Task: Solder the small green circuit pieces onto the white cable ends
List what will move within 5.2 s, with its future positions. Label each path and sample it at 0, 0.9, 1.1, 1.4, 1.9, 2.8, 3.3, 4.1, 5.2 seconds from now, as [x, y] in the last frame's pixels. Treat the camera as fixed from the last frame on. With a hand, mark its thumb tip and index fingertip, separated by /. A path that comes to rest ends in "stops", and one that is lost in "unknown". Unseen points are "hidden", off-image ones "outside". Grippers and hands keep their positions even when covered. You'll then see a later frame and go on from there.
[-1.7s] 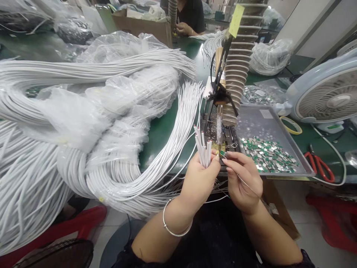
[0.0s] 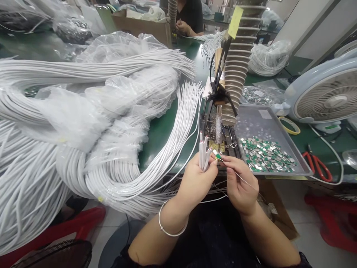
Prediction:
bunch of white cables: [204, 155] [206, 148] [206, 148] [205, 150] [202, 168] [195, 164] [194, 163] [197, 163] [197, 160]
thin solder wire: [239, 176] [240, 172] [239, 172] [238, 173] [238, 182] [269, 155] [271, 159] [248, 176] [243, 181]
small green circuit piece: [218, 156] [219, 151] [218, 151] [217, 152] [219, 168] hidden hidden hidden hidden
small green circuit piece: hidden hidden hidden hidden hidden hidden [251, 148] [221, 163] [218, 160]
left hand: [218, 162]/[216, 165] [217, 157]/[217, 160] [217, 156]/[217, 159] [216, 158]/[215, 161] [214, 168]/[218, 178] [210, 165]/[209, 168] [212, 163]/[209, 166] [216, 165]/[215, 172] [216, 164]/[213, 171]
right hand: [228, 170]/[223, 166] [228, 165]/[222, 159] [227, 164]/[222, 159] [227, 166]/[221, 161] [227, 174]/[220, 170] [250, 148]/[245, 148] [255, 150]/[250, 148] [228, 166]/[226, 165] [234, 175]/[234, 163]

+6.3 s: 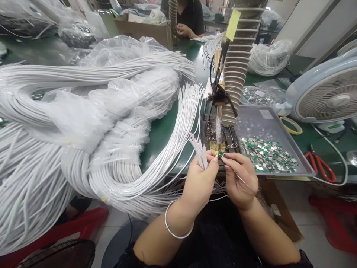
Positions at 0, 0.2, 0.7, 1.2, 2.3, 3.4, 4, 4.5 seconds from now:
thin solder wire: [239, 176] [239, 176] [239, 176] [238, 178] [238, 177] [241, 171] [244, 168] [245, 168]
right hand: [228, 167]/[222, 159] [228, 166]/[222, 160] [228, 165]/[222, 159] [228, 168]/[221, 161] [227, 167]/[222, 159] [225, 163]/[221, 161] [225, 159]/[221, 157] [225, 159]/[222, 157]

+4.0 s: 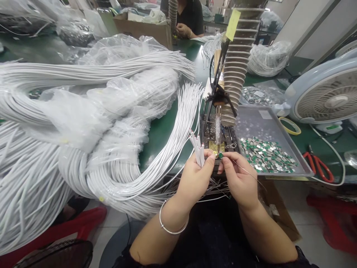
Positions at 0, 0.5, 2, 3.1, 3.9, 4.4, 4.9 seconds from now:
bunch of white cables: [199, 151] [198, 151] [200, 156] [203, 150] [201, 148] [203, 160] [196, 171]
thin solder wire: [243, 168] [244, 168] [238, 175] [239, 171] [239, 172] [240, 176] [259, 189]
left hand: [217, 155]/[213, 160] [216, 155]/[213, 160] [217, 163]/[217, 169] [215, 158]/[215, 161] [215, 156]/[214, 160] [216, 165]/[216, 169] [209, 168]/[212, 177]
right hand: [224, 159]/[220, 157] [224, 159]/[221, 157] [226, 162]/[221, 160] [228, 164]/[222, 161] [227, 163]/[220, 159] [227, 169]/[220, 165] [246, 181]/[239, 173]

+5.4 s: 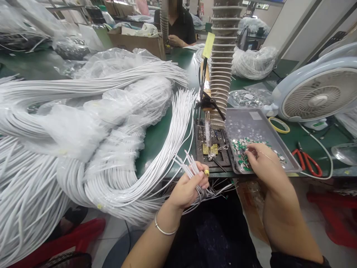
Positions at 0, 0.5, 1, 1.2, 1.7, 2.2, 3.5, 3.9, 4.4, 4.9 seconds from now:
thin solder wire: [267, 156] [263, 157] [253, 171] [243, 171] [234, 171] [236, 172] [234, 179] [236, 180] [234, 181] [232, 178]
small green circuit piece: hidden [244, 147] [232, 161] [222, 164] [213, 163] [213, 165] [212, 160] stops
left hand: [206, 173]/[202, 171] [199, 166]/[200, 169] [206, 168]/[201, 169] [207, 165]/[204, 166] [211, 165]/[209, 172] [211, 168]/[209, 173] [209, 164]/[207, 169] stops
right hand: [248, 151]/[245, 150] [249, 151]/[243, 150] [237, 164]/[232, 161] [228, 167]/[225, 165] [218, 166]/[215, 166] [218, 167]/[214, 167] [224, 174]/[216, 169] stops

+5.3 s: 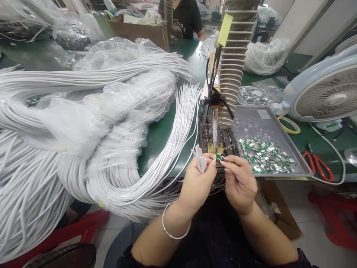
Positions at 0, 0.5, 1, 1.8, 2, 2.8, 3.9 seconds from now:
small green circuit piece: [219, 157] [218, 156] [219, 156] [220, 165] [220, 165] [218, 162] [217, 156]
left hand: [217, 162]/[214, 163] [216, 160]/[213, 162] [214, 160]/[213, 164] [215, 167]/[215, 172] [214, 167]/[216, 172] [215, 167]/[214, 170] [215, 160]/[213, 162]

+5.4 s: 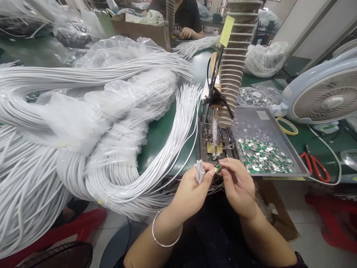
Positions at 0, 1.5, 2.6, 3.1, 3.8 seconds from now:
bunch of white cables: [200, 171] [195, 162] [199, 168] stops
thin solder wire: [235, 175] [271, 155] [243, 183] [247, 172] [240, 181]
left hand: [214, 171]/[216, 176] [206, 168]/[207, 165] [213, 169]/[212, 173] [215, 168]/[212, 170] [216, 168]/[212, 176]
right hand: [225, 171]/[219, 165] [251, 145]/[249, 144] [221, 171]/[215, 168] [227, 165]/[226, 162] [221, 172]/[218, 168]

